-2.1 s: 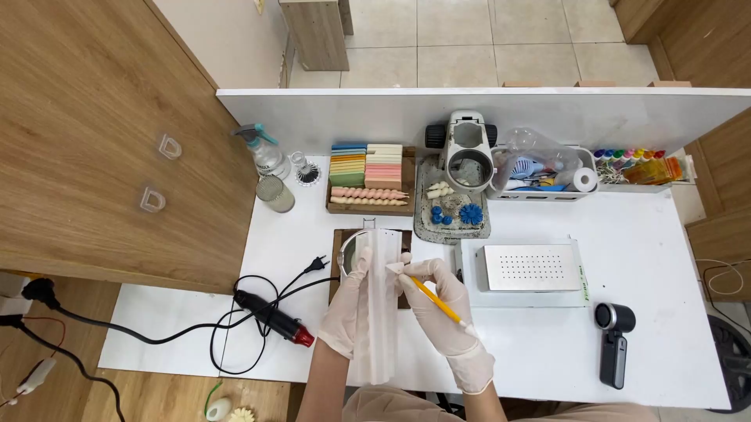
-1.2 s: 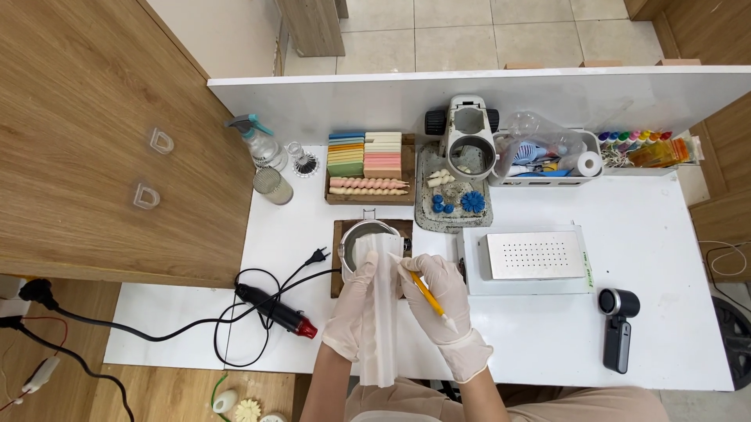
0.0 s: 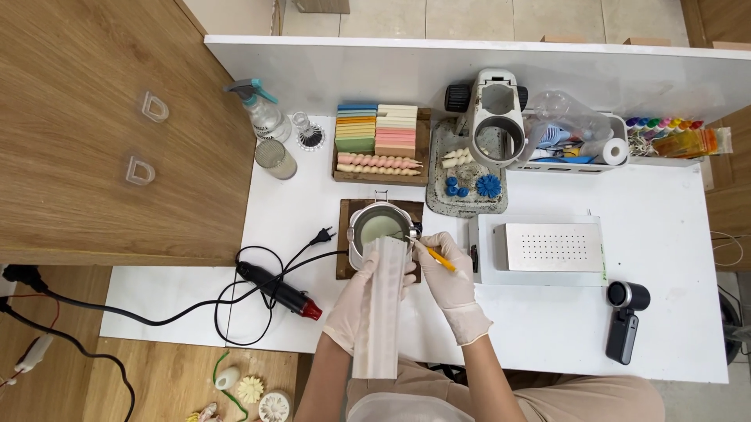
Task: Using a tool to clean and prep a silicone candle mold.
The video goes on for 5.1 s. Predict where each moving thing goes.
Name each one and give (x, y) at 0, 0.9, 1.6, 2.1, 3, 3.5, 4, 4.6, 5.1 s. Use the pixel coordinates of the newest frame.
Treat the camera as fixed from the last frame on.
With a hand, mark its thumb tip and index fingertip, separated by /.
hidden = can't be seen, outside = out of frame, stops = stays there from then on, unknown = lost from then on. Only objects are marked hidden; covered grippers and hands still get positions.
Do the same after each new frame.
translucent white silicone mold: (380, 308) (367, 305) (365, 303) (366, 303) (393, 304) (364, 287) (363, 246) (360, 241) (336, 258)
yellow tool with white tips: (439, 258) (447, 259) (439, 264) (421, 282) (481, 267) (457, 258) (441, 246) (434, 239) (427, 250)
left hand: (374, 255)/(402, 254) (350, 248)/(385, 243) (347, 249)/(382, 245) (345, 250)/(379, 243) (397, 259)/(417, 250) (383, 259)/(384, 254) (376, 250)/(377, 233) (369, 251)/(368, 226) (342, 229)/(348, 216)
right hand: (418, 246)/(421, 248) (419, 247)/(422, 259) (415, 256)/(420, 257) (405, 270)/(410, 264) (445, 251)/(446, 251) (425, 251)/(425, 244) (410, 240)/(409, 233) (410, 235)/(410, 233) (401, 246)/(406, 254)

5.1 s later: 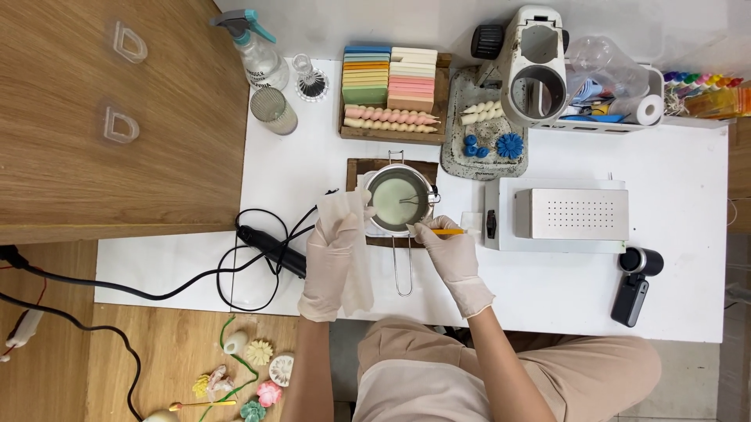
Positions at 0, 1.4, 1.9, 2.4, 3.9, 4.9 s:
translucent white silicone mold: (349, 249) (383, 253) (395, 254) (400, 254) (390, 252) (364, 242)
yellow tool with white tips: (445, 232) (484, 256) (502, 272) (500, 266) (475, 254) (449, 219)
left hand: (355, 216)/(361, 198) (411, 268)/(392, 224) (419, 267)/(403, 228) (428, 264)/(405, 214) (410, 260)/(399, 217) (383, 249)/(367, 209)
right hand: (416, 227)/(421, 235) (458, 242)/(459, 228) (454, 258)/(457, 249) (451, 250)/(454, 248) (435, 226)/(442, 228) (416, 213)/(421, 214)

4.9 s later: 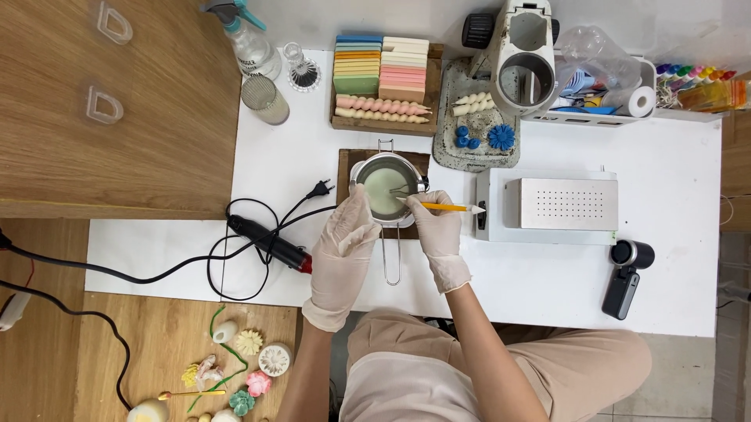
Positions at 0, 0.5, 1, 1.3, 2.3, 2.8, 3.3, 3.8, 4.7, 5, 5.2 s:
translucent white silicone mold: (356, 225) (355, 226) (359, 242) (400, 271) (450, 263) (428, 240) (395, 198) (384, 196) (393, 217) (378, 232) (368, 241)
yellow tool with white tips: (442, 206) (443, 201) (474, 206) (492, 218) (546, 341) (514, 306) (468, 232) (472, 228) (479, 229) (483, 218) (480, 211)
left hand: (374, 233)/(360, 192) (375, 233)/(360, 192) (393, 241)/(374, 187) (420, 265)/(423, 225) (455, 255)/(483, 215) (433, 235)/(446, 189) (400, 199)/(400, 160) (392, 194)/(384, 152) (406, 219)/(405, 176) (366, 195)/(365, 162) (343, 191)/(352, 165)
right hand: (410, 200)/(415, 201) (409, 198)/(413, 199) (442, 197)/(434, 206) (463, 198)/(445, 198) (492, 302)/(508, 302) (467, 272)/(482, 269) (432, 212)/(438, 210) (437, 207)/(445, 207) (441, 206)/(448, 204) (447, 200)/(453, 204) (450, 196)/(453, 205)

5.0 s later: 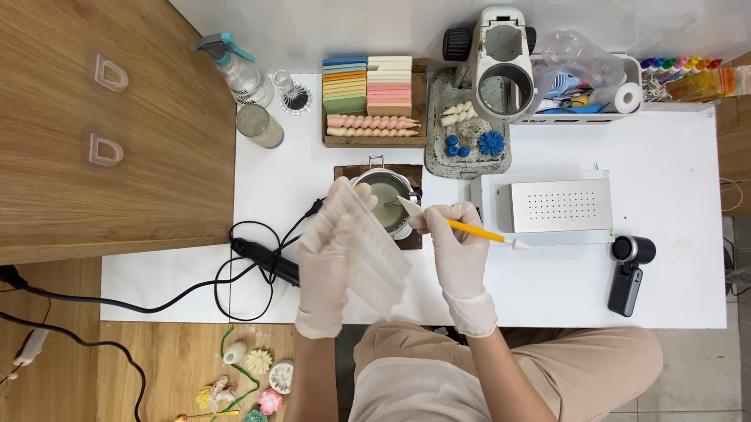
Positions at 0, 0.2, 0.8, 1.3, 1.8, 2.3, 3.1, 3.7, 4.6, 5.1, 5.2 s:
translucent white silicone mold: (364, 249) (356, 258) (338, 258) (340, 258) (356, 270) (502, 277) (724, 251) (672, 273) (592, 294) (558, 275) (554, 274)
yellow tool with white tips: (467, 227) (467, 221) (429, 238) (434, 243) (453, 247) (639, 265) outside outside (693, 395) (629, 381) (639, 389)
left hand: (349, 215)/(348, 182) (328, 212)/(336, 186) (288, 212)/(295, 190) (289, 214)/(297, 193) (311, 216)/(330, 195) (492, 194)/(522, 175) (671, 219)/(659, 203) (602, 237)/(709, 184) (555, 302)/(612, 195) (518, 282)/(594, 195) (520, 281)/(587, 186)
right hand: (431, 213)/(437, 217) (437, 207)/(440, 216) (404, 230)/(406, 238) (410, 235)/(412, 243) (426, 238)/(426, 243) (619, 226)/(608, 214) outside outside (653, 350)/(691, 362) (591, 339)/(625, 350) (599, 340)/(633, 354)

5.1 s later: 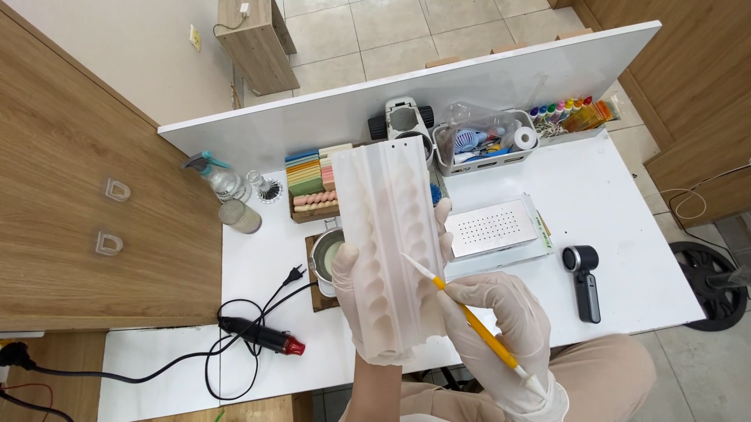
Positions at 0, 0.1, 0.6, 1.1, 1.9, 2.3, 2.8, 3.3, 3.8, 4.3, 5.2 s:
translucent white silicone mold: (390, 247) (389, 248) (388, 242) (381, 233) (376, 233) (373, 234) (365, 240) (352, 246) (359, 253) (350, 286) (336, 272)
yellow tool with white tips: (474, 322) (479, 326) (481, 325) (458, 311) (442, 304) (440, 298) (418, 276) (390, 274) (391, 268) (374, 274) (384, 265)
left hand: (347, 251)/(408, 192) (347, 250)/(407, 188) (353, 246)/(407, 187) (356, 238)/(396, 182) (359, 238)/(386, 182) (357, 240)/(383, 185) (346, 229)/(379, 202) (339, 234)/(359, 209) (344, 241)/(371, 221) (334, 271)/(352, 261) (320, 252)/(333, 237)
right hand: (446, 299)/(459, 296) (449, 297)/(464, 297) (451, 295)/(466, 292) (432, 292)/(442, 283) (417, 278)/(428, 277) (415, 276)/(423, 272) (399, 259)/(409, 256) (379, 272)/(380, 256) (380, 262)/(385, 251) (367, 274)/(367, 263) (367, 269)/(369, 266)

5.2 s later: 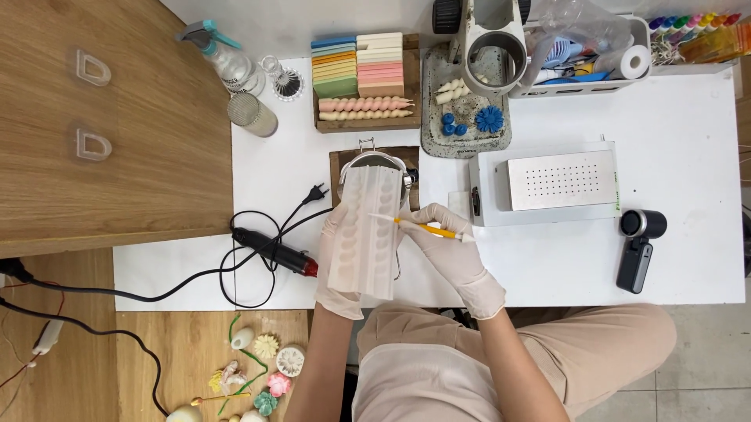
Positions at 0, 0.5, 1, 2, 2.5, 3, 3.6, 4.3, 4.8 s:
translucent white silicone mold: (367, 231) (363, 240) (362, 252) (360, 242) stops
yellow tool with white tips: (425, 227) (430, 212) (431, 211) (421, 235) (411, 200) (414, 231) (416, 229) (410, 225) (405, 222)
left hand: (351, 204)/(368, 185) (342, 212)/(383, 199) (346, 220)/(379, 207) (350, 216)/(371, 209) (351, 218)/(374, 211) (355, 217)/(376, 213) (367, 218)/(382, 212) (364, 223)/(377, 213) (363, 228)/(375, 222)
right hand: (404, 229)/(406, 225) (410, 207)/(413, 206) (412, 205)/(415, 207) (398, 232)/(406, 229) (395, 196)/(402, 192) (394, 226)/(399, 222) (399, 222)/(406, 219) (395, 217)/(401, 213) (392, 214)/(397, 210)

